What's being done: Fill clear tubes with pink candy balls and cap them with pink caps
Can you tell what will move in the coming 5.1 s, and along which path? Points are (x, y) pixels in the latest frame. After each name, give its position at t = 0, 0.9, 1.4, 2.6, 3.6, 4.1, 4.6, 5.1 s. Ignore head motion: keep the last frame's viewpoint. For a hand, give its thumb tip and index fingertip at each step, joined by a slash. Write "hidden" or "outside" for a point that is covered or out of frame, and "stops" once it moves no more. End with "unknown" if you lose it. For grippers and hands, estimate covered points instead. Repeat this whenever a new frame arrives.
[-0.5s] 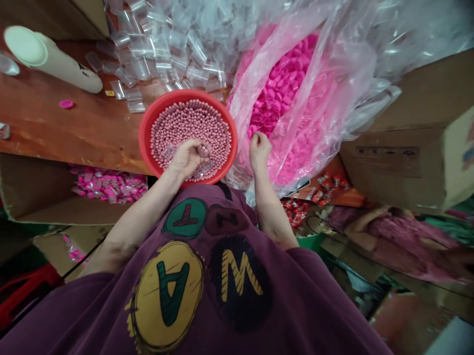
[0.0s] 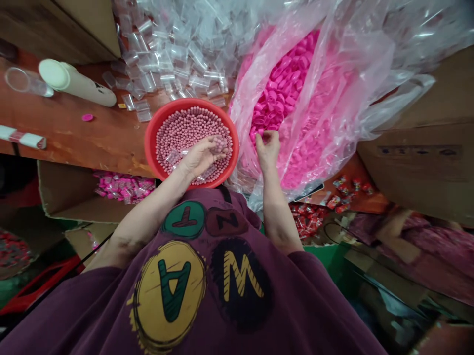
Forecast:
clear tube of pink candy: (218, 146) (212, 157) (211, 156) (213, 160) (209, 166) (205, 167) (203, 171) (200, 172)
pink plastic cap: hidden (213, 149) (213, 148) (214, 152) (209, 156) (205, 157) (203, 162) (198, 163)
left hand: (219, 144)/(221, 138) (217, 147)/(216, 145) (215, 152)/(212, 145) (217, 154)/(213, 151) (210, 160)/(205, 159) (207, 157)/(204, 159) (205, 162)/(201, 164) (199, 163)/(196, 164)
right hand: (253, 131)/(258, 133) (218, 155)/(210, 145) (216, 150)/(212, 146) (216, 156)/(212, 152) (202, 170)/(207, 153) (198, 172)/(204, 153) (195, 175)/(202, 157) (193, 174)/(200, 164)

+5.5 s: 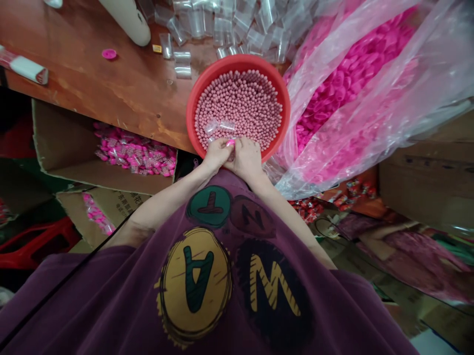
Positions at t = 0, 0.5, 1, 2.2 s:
clear tube of pink candy: (230, 151) (203, 144) hidden hidden
pink plastic cap: (231, 143) (205, 133) hidden hidden
clear plastic tube: (227, 127) (220, 128) hidden (238, 148)
left hand: (232, 143)/(234, 144) (204, 137)/(205, 132) (185, 141)/(188, 128) (143, 167)/(143, 163)
right hand: (221, 158)/(229, 143) (223, 128)/(222, 120) unknown

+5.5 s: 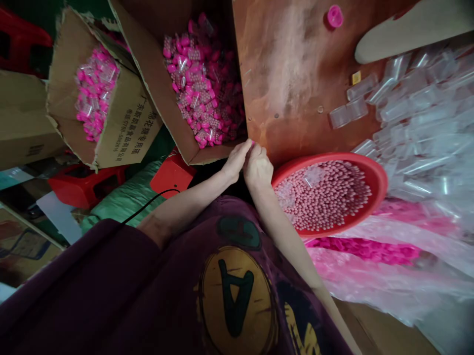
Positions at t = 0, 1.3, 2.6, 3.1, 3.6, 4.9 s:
candy tube with pink cap: hidden hidden (264, 143) (252, 145) (214, 129) hidden
right hand: (253, 152)/(253, 146) (236, 160)/(236, 147) (268, 145)/(267, 150) (248, 166)/(253, 144) (298, 205)/(295, 198) unknown

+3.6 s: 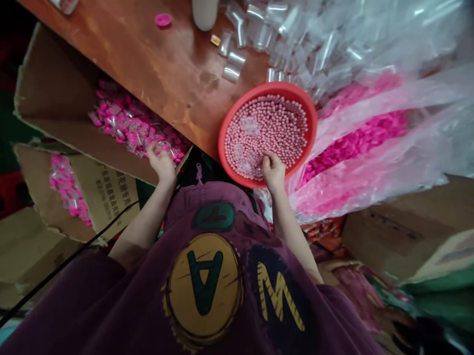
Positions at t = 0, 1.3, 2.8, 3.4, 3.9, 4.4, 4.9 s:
clear tube of pink candy: hidden (264, 135) (283, 153) (280, 155) (283, 155) (280, 153) (290, 145)
pink plastic cap: hidden hidden (309, 145) (288, 146) (300, 141) stops
left hand: (169, 147)/(169, 137) (266, 142)/(268, 133) (279, 157)/(290, 149) (290, 156)/(288, 152) (278, 160)/(293, 149) (287, 158)/(288, 157) (298, 150)/(292, 147)

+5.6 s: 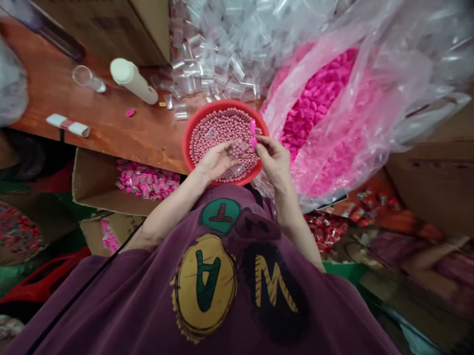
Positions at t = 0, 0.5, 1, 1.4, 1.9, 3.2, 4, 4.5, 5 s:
clear tube of pink candy: (238, 150) (240, 157) (239, 159) (239, 160) (242, 164) (237, 163) (176, 166) hidden hidden
pink plastic cap: (253, 134) (243, 144) (242, 142) (242, 145) (249, 157) (241, 159) (176, 159) hidden hidden
clear tube of pink candy: (211, 136) (211, 136) (211, 136) (211, 136) (211, 136) (211, 136) (211, 136) (222, 143) (226, 142)
left hand: (233, 141)/(240, 142) (240, 151)/(245, 149) (241, 150)/(244, 150) (244, 153)/(246, 152) (250, 161)/(246, 162) (246, 163)/(243, 155) (182, 159)/(187, 158) (214, 146)/(221, 142) (227, 149)/(231, 150)
right hand: (256, 143)/(253, 137) (248, 150)/(242, 149) (246, 148)/(243, 146) (245, 154)/(240, 152) (257, 142)/(246, 137) (234, 172)/(238, 157) (209, 153)/(210, 139) (222, 144)/(221, 149) (295, 139)/(290, 140)

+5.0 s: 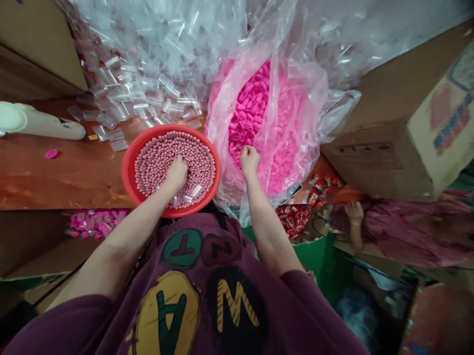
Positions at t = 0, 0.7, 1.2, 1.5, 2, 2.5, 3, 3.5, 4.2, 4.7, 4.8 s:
clear tube of pink candy: (170, 166) (174, 166) (170, 180) (168, 188) (161, 186) (163, 190) (159, 192) (160, 196) (163, 193) stops
pink plastic cap: hidden (248, 152) (210, 155) (177, 166) (171, 166) (171, 175) (169, 173) (170, 174) (174, 171) stops
left hand: (181, 168)/(187, 167) (187, 171)/(182, 159) (180, 172)/(182, 170) (179, 172)/(180, 175) (171, 171)/(174, 177) (174, 176)/(178, 175) (172, 175)/(174, 178) (171, 180)/(171, 184) (175, 186)/(177, 179) (177, 180)/(178, 179) (177, 180)/(179, 178)
right hand: (243, 146)/(240, 146) (244, 153)/(246, 152) (208, 162)/(215, 160) (187, 174)/(183, 168) (174, 171)/(179, 160) (174, 178)/(175, 173) (173, 178)/(174, 173) (175, 177)/(174, 175) (180, 174)/(179, 172) stops

